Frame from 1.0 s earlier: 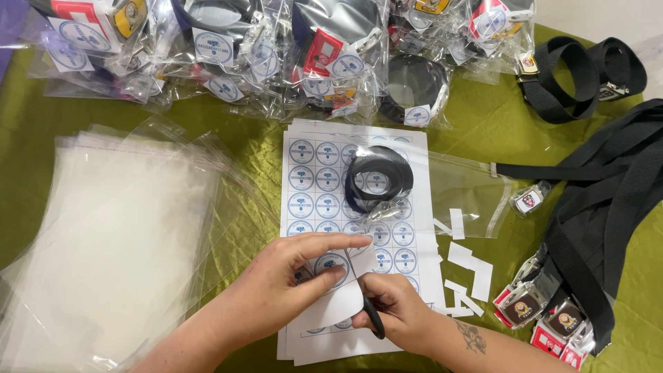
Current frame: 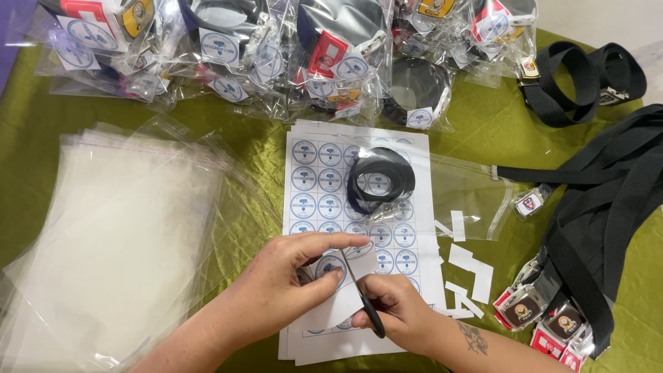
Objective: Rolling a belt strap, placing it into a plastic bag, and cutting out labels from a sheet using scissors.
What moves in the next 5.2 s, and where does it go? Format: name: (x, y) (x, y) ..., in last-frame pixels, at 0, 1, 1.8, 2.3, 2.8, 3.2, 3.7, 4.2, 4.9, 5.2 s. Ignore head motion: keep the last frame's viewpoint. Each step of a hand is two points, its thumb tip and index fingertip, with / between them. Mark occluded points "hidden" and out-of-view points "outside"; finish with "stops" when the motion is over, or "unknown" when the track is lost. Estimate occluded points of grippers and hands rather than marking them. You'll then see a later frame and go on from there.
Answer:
black-handled scissors: (362, 295) (361, 293) (416, 271) (434, 255) (439, 258) (366, 293) (371, 294) (371, 292) (370, 289) (368, 286)
partly cut piece of label sheet: (327, 290) (329, 289) (332, 269) (355, 275) (346, 286) (332, 291) stops
small blue logo label with white tab: (359, 258) (361, 257) (358, 219) (378, 240) (364, 236) (342, 225) (354, 239) stops
left hand: (333, 274)/(369, 244) (334, 272)/(368, 242) (333, 240)/(338, 199) (359, 250)/(359, 228) (351, 246)/(340, 249) (332, 237)/(317, 249) (346, 251)/(320, 263) (349, 253)/(318, 267) (348, 253)/(322, 262) (347, 252)/(317, 266)
right hand: (353, 318)/(376, 309) (352, 316)/(372, 310) (392, 285)/(386, 279) (396, 254)/(407, 250) (404, 258)/(410, 251) (363, 321)/(352, 310) (371, 321)/(351, 308) (372, 319)/(353, 306) (373, 315)/(352, 305) (368, 312)/(355, 308)

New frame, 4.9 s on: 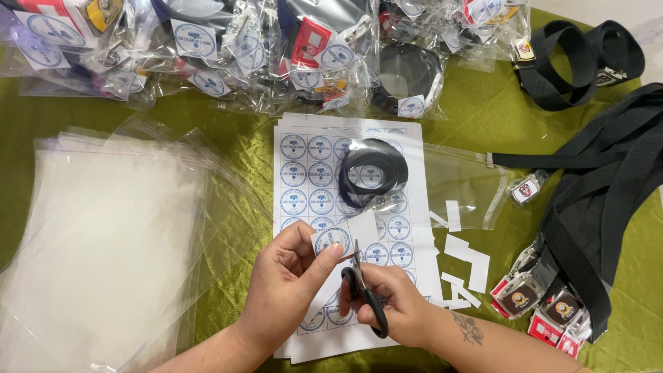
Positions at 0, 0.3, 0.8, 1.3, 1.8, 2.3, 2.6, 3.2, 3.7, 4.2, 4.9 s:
black-handled scissors: (360, 285) (359, 282) (358, 279) (355, 277) (352, 279) (354, 281) (354, 279) (354, 279) (355, 275) (366, 252) (359, 297)
small blue logo label with white tab: (344, 236) (343, 235) (342, 235) (341, 236) (334, 242) (340, 248) (339, 247) (342, 249) (340, 244) (300, 203) (346, 245)
left hand: (337, 249)/(310, 260) (336, 248)/(306, 263) (335, 246)/(306, 264) (334, 247)/(309, 263) (330, 246)/(315, 257) (335, 250)/(323, 258) (335, 249)/(321, 258) (337, 252)/(325, 260) (336, 247)/(324, 247) (286, 201)/(281, 182) (339, 247)/(344, 224)
right hand: (362, 313)/(344, 302) (358, 310)/(347, 304) (355, 304)/(349, 304) (351, 304)/(349, 304) (345, 309)/(348, 306) (353, 312)/(350, 304) (347, 308)/(351, 304) (349, 306)/(350, 304) (348, 301)/(351, 303) (379, 268)/(388, 250) (379, 272)/(381, 248)

